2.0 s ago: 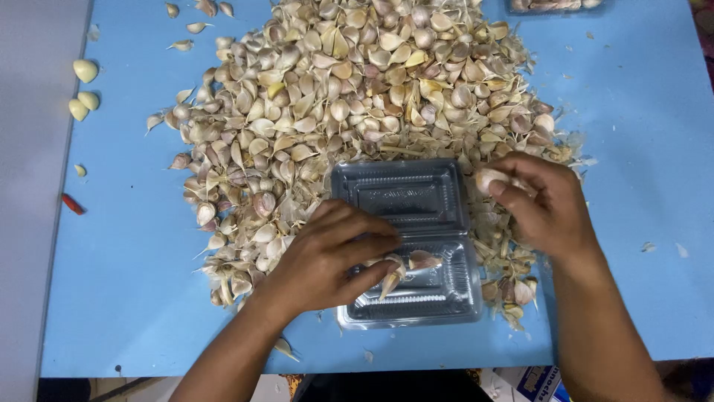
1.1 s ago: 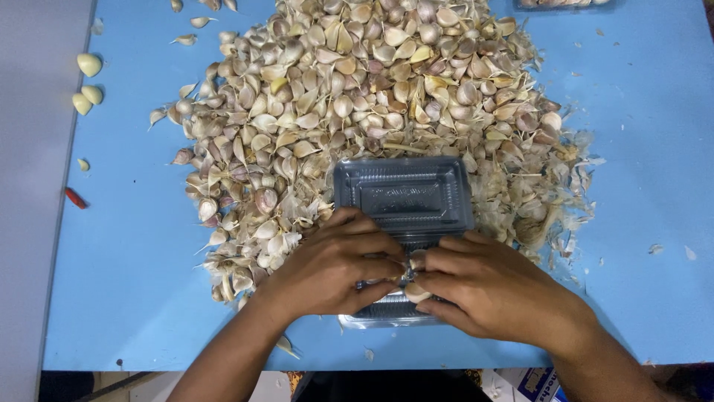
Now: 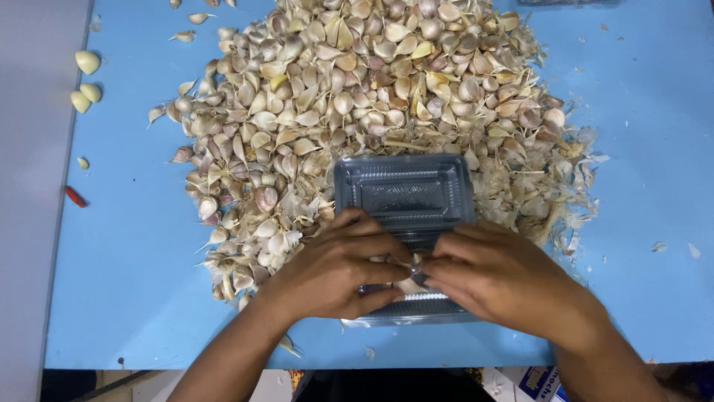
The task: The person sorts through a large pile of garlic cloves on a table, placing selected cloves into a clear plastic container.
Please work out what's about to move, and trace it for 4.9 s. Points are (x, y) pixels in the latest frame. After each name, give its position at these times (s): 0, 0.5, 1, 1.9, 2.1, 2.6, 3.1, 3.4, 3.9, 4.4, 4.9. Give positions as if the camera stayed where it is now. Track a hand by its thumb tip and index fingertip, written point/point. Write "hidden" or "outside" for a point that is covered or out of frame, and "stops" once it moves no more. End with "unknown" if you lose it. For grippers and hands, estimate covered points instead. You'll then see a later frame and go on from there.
left hand: (408, 293)/(410, 278) (409, 289)/(410, 271) (409, 295)/(410, 286) (408, 298)/(410, 293) (408, 299)/(407, 291) (409, 294)/(406, 281) (406, 294)/(412, 275) (407, 298)/(407, 287) (410, 281)/(401, 272) (413, 283)/(410, 273) (393, 263)/(393, 242)
right hand: (427, 281)/(423, 271) (422, 275)/(427, 267) (416, 286)/(434, 277) (428, 277)/(430, 272) (422, 281)/(443, 280) (442, 272)/(436, 276) (422, 269)/(440, 270) (421, 275)/(439, 270) (418, 284)/(424, 265) (420, 278)/(424, 266) (447, 223)/(450, 201)

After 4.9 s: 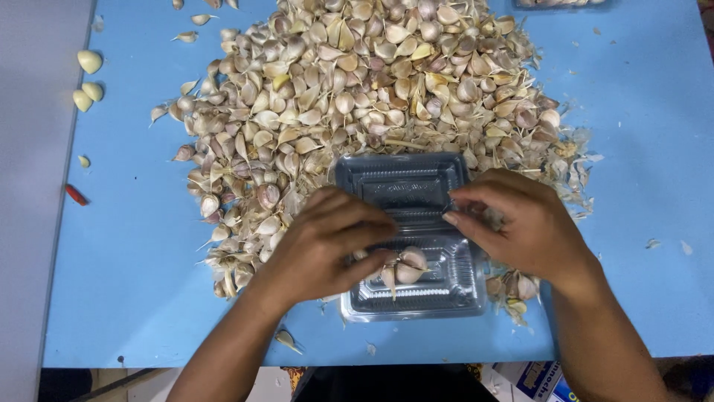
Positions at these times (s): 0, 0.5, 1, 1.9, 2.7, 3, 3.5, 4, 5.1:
cream garlic clove: hidden hidden hidden (305, 143) (439, 263) (418, 284) (408, 289) (400, 292) (403, 293)
small beige garlic clove: hidden hidden hidden (277, 150) hidden hidden (378, 291) hidden hidden
left hand: (396, 256)/(395, 236) (268, 164)/(275, 153) (294, 181)/(292, 156) (276, 159)/(272, 133) (375, 297)/(376, 298) (377, 294)/(375, 295) (371, 285)/(388, 285) (398, 292)/(388, 292) (405, 297)/(394, 291)
right hand: (448, 217)/(450, 196) (375, 212)/(375, 188) (315, 151)/(313, 146) (304, 153)/(288, 143) (435, 278)/(426, 258) (412, 297)/(405, 280) (420, 305)/(406, 292) (410, 299)/(398, 291) (425, 274)/(415, 258)

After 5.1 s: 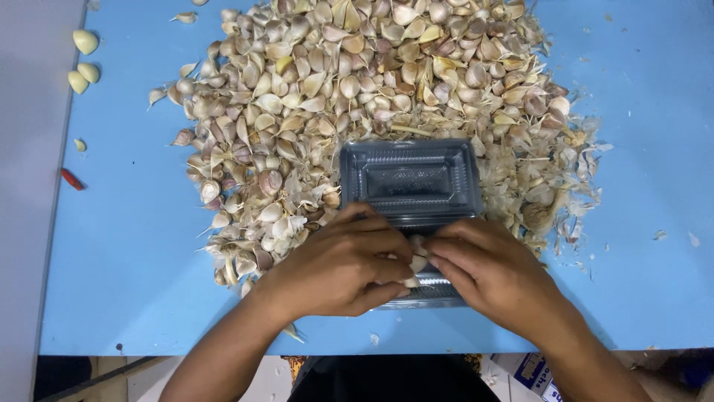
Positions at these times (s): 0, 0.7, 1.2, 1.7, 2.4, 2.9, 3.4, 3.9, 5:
yellowish garlic clove: hidden hidden hidden hidden hidden (300, 143) (302, 143) (362, 200) (453, 256)
left hand: (414, 286)/(403, 279) (280, 134)/(288, 121) (291, 144)/(296, 123) (303, 148)/(307, 132) (301, 153)/(311, 139) (303, 157)/(314, 143) (304, 152)/(314, 141) (369, 206)/(377, 198) (418, 275)/(421, 264)
right hand: (434, 263)/(423, 247) (391, 171)/(383, 149) (339, 133)/(341, 120) (339, 131)/(329, 114) (348, 130)/(338, 129) (378, 128)/(366, 118) (384, 130)/(374, 117) (402, 130)/(389, 125) (454, 263)/(452, 255)

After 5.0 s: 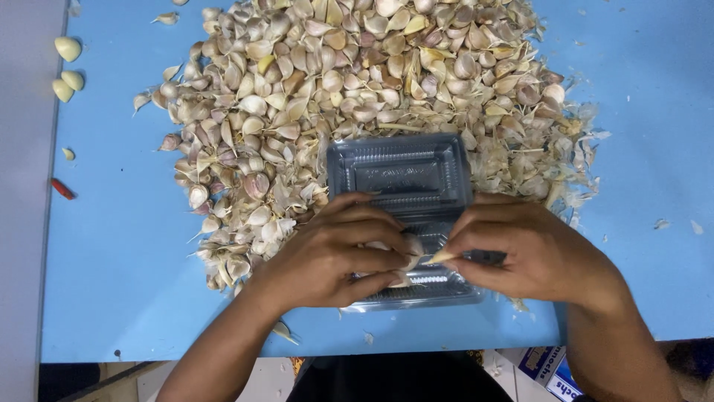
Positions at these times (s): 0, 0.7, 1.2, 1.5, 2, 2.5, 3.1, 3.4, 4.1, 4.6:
whitish garlic clove: hidden hidden hidden hidden (386, 114) (466, 139) (468, 195) (439, 263) (429, 265) (429, 265)
yellowish garlic clove: (443, 256) (431, 278) stops
tan garlic clove: hidden hidden hidden hidden hidden (358, 122) (364, 124) (365, 122) (391, 146) (437, 228)
left hand: (404, 279)/(408, 267) (405, 287)/(400, 284) (402, 285)/(405, 268) (378, 224)/(375, 202) (350, 189)/(346, 167) (349, 147)/(357, 119) (363, 136)/(373, 115) (363, 136)/(368, 119) (389, 164)/(400, 146) (439, 237)/(445, 220)
right hand: (443, 264)/(440, 257) (426, 287)/(450, 286) (431, 255)/(432, 236) (411, 150)/(412, 131) (392, 129)/(387, 113) (470, 151)/(463, 131) (479, 201)/(467, 184) (443, 268)/(437, 264) (447, 268)/(450, 276) (452, 233)/(445, 214)

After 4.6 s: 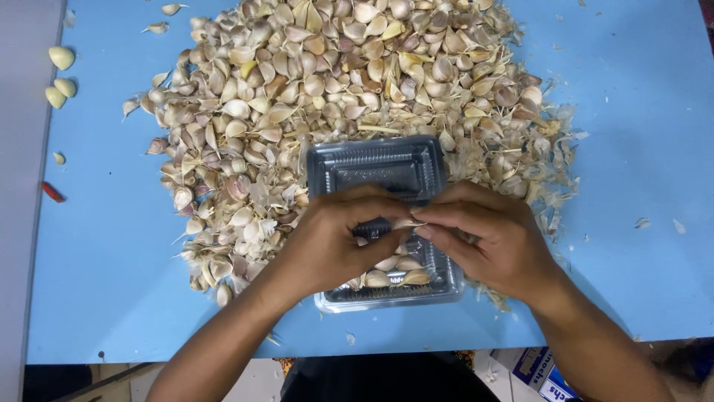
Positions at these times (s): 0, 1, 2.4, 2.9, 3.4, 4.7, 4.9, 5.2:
tan garlic clove: (406, 224) (396, 232) (417, 249) (416, 251) (405, 249) stops
left hand: (408, 233)/(413, 217) (394, 246)/(399, 212) (383, 233)/(383, 217) (381, 244)/(388, 235) (386, 253)/(381, 259) (350, 205)/(352, 202) (352, 211)/(353, 205) (352, 212)/(354, 207)
right hand: (422, 230)/(413, 211) (416, 236)/(407, 224) (417, 254)/(429, 256) (419, 258)/(428, 257) (410, 254)/(414, 251) (484, 136)/(456, 111) (483, 145)/(464, 119) (485, 143)/(478, 137)

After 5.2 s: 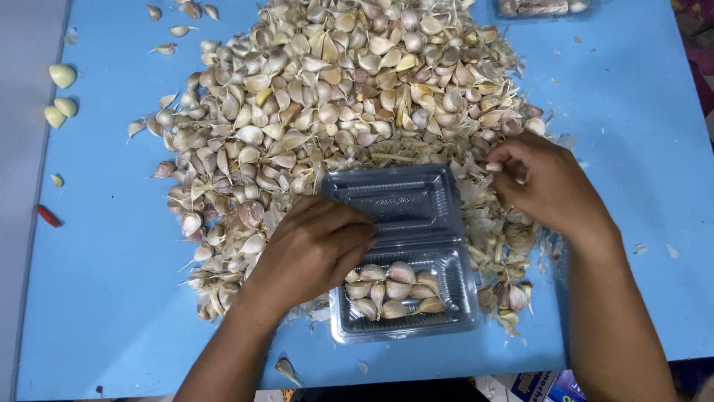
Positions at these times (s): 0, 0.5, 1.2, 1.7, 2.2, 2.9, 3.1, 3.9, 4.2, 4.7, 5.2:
slender pale garlic clove: (494, 166) (506, 175) (451, 226) (400, 251) (391, 248) (402, 257) (414, 251) (422, 267) stops
left hand: (373, 243)/(374, 238) (375, 242)/(375, 234) (386, 253)/(388, 237) (406, 266)/(411, 243) (392, 254)/(406, 242) (396, 260)/(411, 252) (398, 263)/(413, 258) (408, 298)/(406, 274) (407, 297)/(403, 276) (407, 299)/(404, 274) (404, 291)/(401, 276)
right hand: (495, 173)/(487, 166) (518, 178)/(509, 158) (451, 232)/(439, 215) (413, 266)/(406, 250) (448, 232)/(439, 231) (413, 269)/(403, 255) (425, 259)/(419, 250) (431, 273)/(452, 283) (428, 274)/(433, 275) (433, 262)/(433, 250) (494, 142)/(490, 122)

